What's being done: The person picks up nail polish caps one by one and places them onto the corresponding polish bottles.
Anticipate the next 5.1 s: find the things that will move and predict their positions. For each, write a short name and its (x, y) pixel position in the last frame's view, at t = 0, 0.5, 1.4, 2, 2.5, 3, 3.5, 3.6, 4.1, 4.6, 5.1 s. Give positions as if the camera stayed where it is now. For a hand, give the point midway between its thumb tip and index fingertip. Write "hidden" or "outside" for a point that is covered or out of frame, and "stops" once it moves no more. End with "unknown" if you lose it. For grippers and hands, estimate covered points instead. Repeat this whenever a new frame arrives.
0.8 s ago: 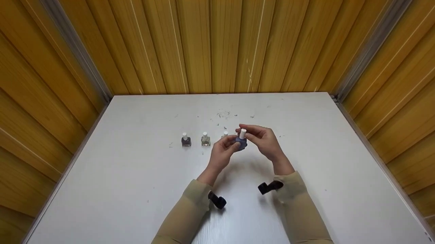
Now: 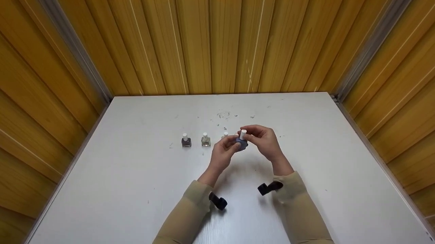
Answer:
blue nail polish bottle: (241, 144) (241, 144) (241, 144) (241, 144) (238, 142) (241, 144) (238, 142) (238, 142) (239, 143) (247, 141) (250, 139)
white nail polish cap: (243, 134) (242, 134) (243, 134) (242, 134) (241, 133) (243, 135) (241, 134) (241, 134) (242, 134) (249, 133) (251, 132)

